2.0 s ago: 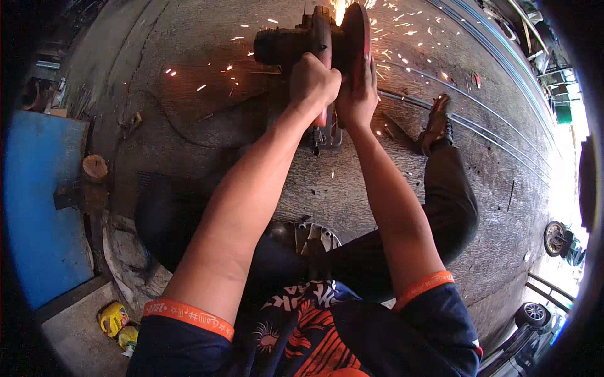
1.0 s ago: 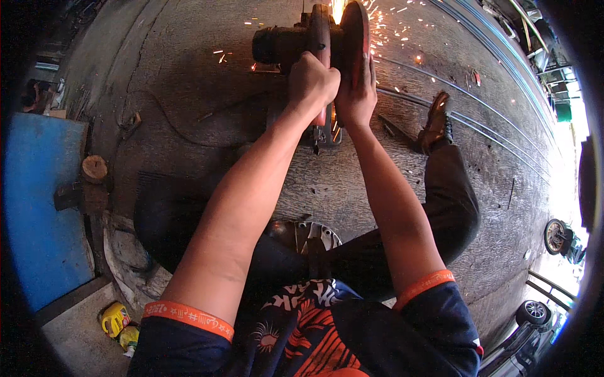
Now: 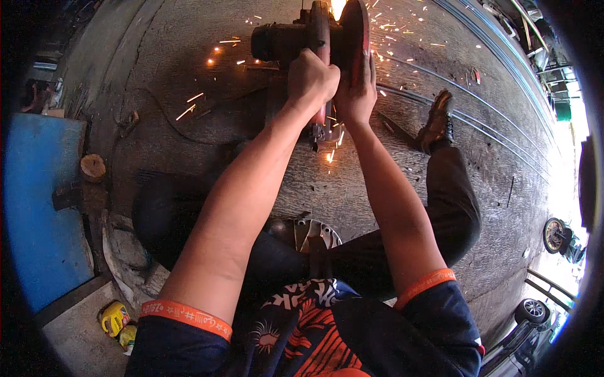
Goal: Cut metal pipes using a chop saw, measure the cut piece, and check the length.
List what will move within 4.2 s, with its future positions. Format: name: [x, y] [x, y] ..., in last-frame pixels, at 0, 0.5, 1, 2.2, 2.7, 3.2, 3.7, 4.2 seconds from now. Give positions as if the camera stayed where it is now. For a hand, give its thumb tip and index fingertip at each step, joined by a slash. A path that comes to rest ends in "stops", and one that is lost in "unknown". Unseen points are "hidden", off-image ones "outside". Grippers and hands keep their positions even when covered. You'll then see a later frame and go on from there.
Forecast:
red chop saw: [319, 43] [319, 43] [319, 43] [318, 44] [317, 44] [318, 45] [319, 43] [328, 34]
left hand: [327, 68]/[314, 63] [328, 69]/[314, 65] [328, 70]/[313, 66] [327, 71]/[314, 70] [328, 70]/[312, 68] [328, 72]/[312, 69] [330, 74]/[308, 60] [338, 22]/[325, 21]
right hand: [345, 73]/[365, 50] [348, 74]/[363, 50] [346, 73]/[364, 51] [343, 75]/[363, 52] [341, 74]/[362, 52] [343, 76]/[363, 55] [344, 72]/[367, 46] [334, 150]/[322, 152]

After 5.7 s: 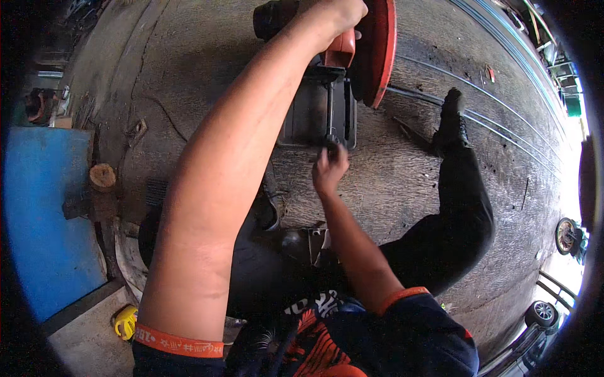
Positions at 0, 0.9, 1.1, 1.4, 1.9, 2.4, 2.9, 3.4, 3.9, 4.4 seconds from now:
red chop saw: [344, 42] [351, 39] [350, 30] [350, 29] [355, 32] [342, 32] stops
metal vise screw with crank handle: [330, 139] [328, 145] [327, 148] [327, 150] stops
left hand: [358, 8]/[350, 16] outside outside outside outside [303, 64]/[299, 63] [333, 159]/[320, 148] [322, 168]/[307, 157] [330, 170]/[319, 161] [317, 163]/[299, 160]
right hand: [319, 151]/[327, 143] [329, 161]/[325, 155] [318, 170]/[319, 162] [336, 162]/[329, 159] [331, 163]/[331, 159] [336, 161]/[334, 159] [333, 163]/[327, 158] [335, 168]/[329, 163] [339, 164]/[334, 158] [343, 160]/[335, 159]

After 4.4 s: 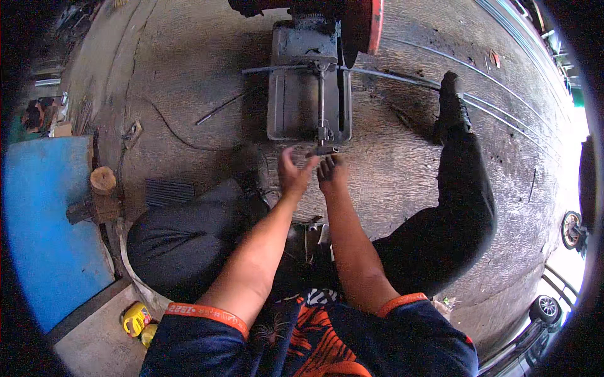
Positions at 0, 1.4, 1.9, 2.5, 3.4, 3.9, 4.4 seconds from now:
left hand: [311, 156]/[293, 153] [328, 159]/[319, 156] [324, 160]/[304, 150] [299, 154]/[304, 158] [319, 102]/[319, 102] [323, 105]/[314, 99] [321, 106]/[314, 104]
right hand: [339, 153]/[330, 152] [328, 153]/[323, 150] [329, 156]/[319, 151] [324, 159]/[323, 150] [330, 160]/[322, 155] [322, 151]/[322, 149] [323, 154]/[318, 151]

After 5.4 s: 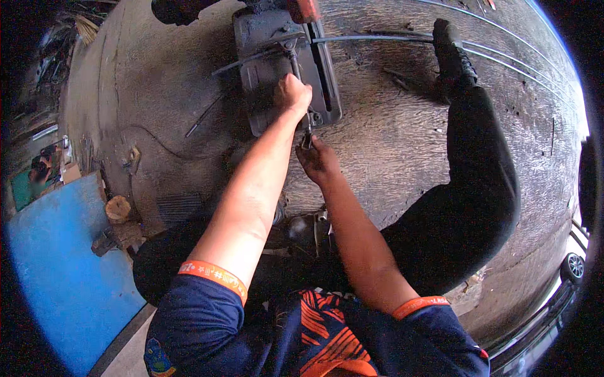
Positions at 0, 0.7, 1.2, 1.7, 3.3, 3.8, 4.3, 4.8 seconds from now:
left hand: [305, 85]/[298, 85] [304, 91]/[294, 90] [298, 134]/[295, 137] [308, 142]/[285, 139] [310, 146]/[293, 143] [303, 146]/[288, 144] [322, 150]/[294, 140] [320, 146]/[290, 136]
right hand: [313, 137]/[307, 139] [310, 144]/[310, 136] [317, 137]/[309, 137] [323, 139]/[317, 137] [329, 142]/[322, 137] [326, 141]/[317, 141] stops

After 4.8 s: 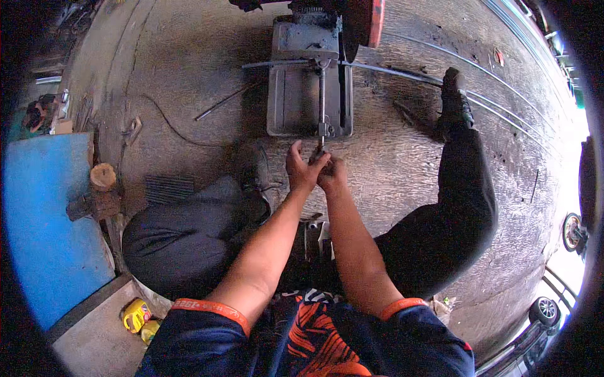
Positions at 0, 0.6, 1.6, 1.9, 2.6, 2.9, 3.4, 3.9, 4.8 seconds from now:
red chop saw: [326, 13] [326, 13] [326, 13] [326, 13] [326, 13] [326, 13] outside outside outside
short metal pipe: [287, 62] [287, 62] [228, 79] [222, 80] [391, 107] [382, 108] [365, 109] [361, 104] [358, 106]
left hand: [325, 157]/[299, 143] [274, 86]/[273, 93] [219, 80]/[219, 81] [219, 78]/[224, 75] [317, 57]/[313, 52] outside outside outside outside
right hand: [327, 153]/[322, 152] [289, 83]/[290, 82] [248, 71]/[238, 78] [254, 73]/[240, 78] [404, 87]/[383, 85] [386, 84]/[376, 91] [364, 95]/[352, 100] [357, 94]/[345, 99] [350, 93]/[341, 99]

